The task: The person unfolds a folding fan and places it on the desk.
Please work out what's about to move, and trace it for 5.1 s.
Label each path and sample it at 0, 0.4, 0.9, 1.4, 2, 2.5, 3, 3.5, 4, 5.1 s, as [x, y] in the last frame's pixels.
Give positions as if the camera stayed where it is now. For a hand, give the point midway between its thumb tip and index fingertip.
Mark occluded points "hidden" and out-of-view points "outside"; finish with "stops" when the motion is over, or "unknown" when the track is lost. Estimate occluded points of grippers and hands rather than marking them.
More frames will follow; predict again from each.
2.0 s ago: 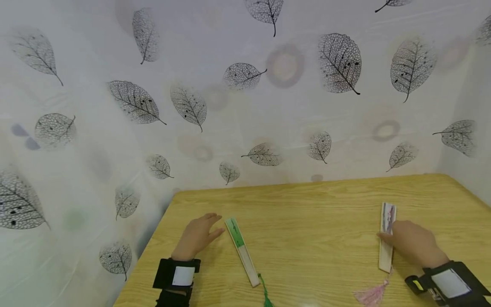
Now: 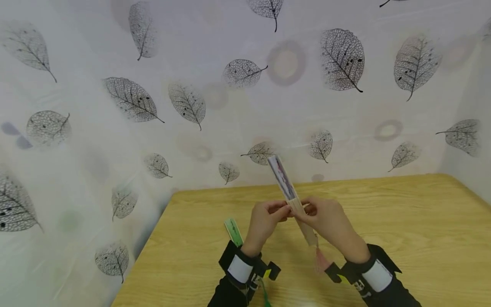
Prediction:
right hand: [296, 212] [295, 215] [297, 217] [297, 216] [296, 215] [298, 214] [299, 213] [301, 212] [302, 211] [305, 207]

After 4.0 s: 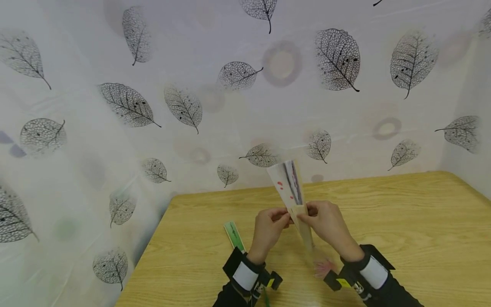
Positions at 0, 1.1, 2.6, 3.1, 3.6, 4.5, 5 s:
white floral folding fan with pink tassel: [295, 204] [297, 199] [298, 193] stops
right hand: [301, 212] [304, 209] [310, 204] [311, 203] [313, 202] stops

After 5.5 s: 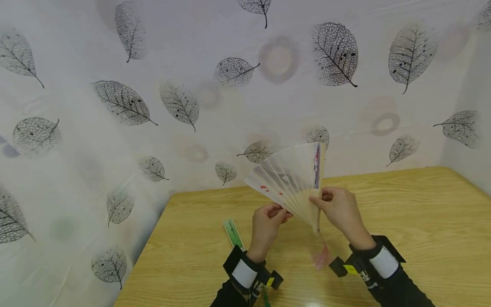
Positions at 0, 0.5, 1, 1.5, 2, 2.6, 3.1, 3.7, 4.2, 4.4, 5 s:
white floral folding fan with pink tassel: [297, 185] [297, 185] [297, 182] [297, 181] [297, 182] [297, 180] [297, 178] stops

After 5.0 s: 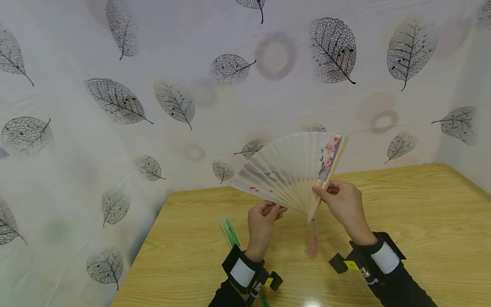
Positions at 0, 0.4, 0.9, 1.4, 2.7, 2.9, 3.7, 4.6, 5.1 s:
right hand: [318, 190] [317, 188] [318, 188] [320, 186] [320, 186] [321, 186] [320, 185] [325, 185] [327, 184]

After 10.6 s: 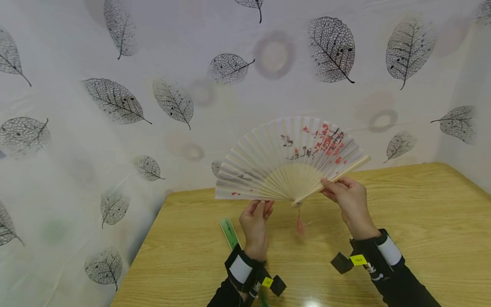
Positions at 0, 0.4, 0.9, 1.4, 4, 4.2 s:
white floral folding fan with pink tassel: [292, 159] [293, 160] [293, 160] [291, 158] [388, 206] [387, 205]
left hand: [265, 200] [265, 200] [266, 200] [264, 199] [314, 202] [266, 193]

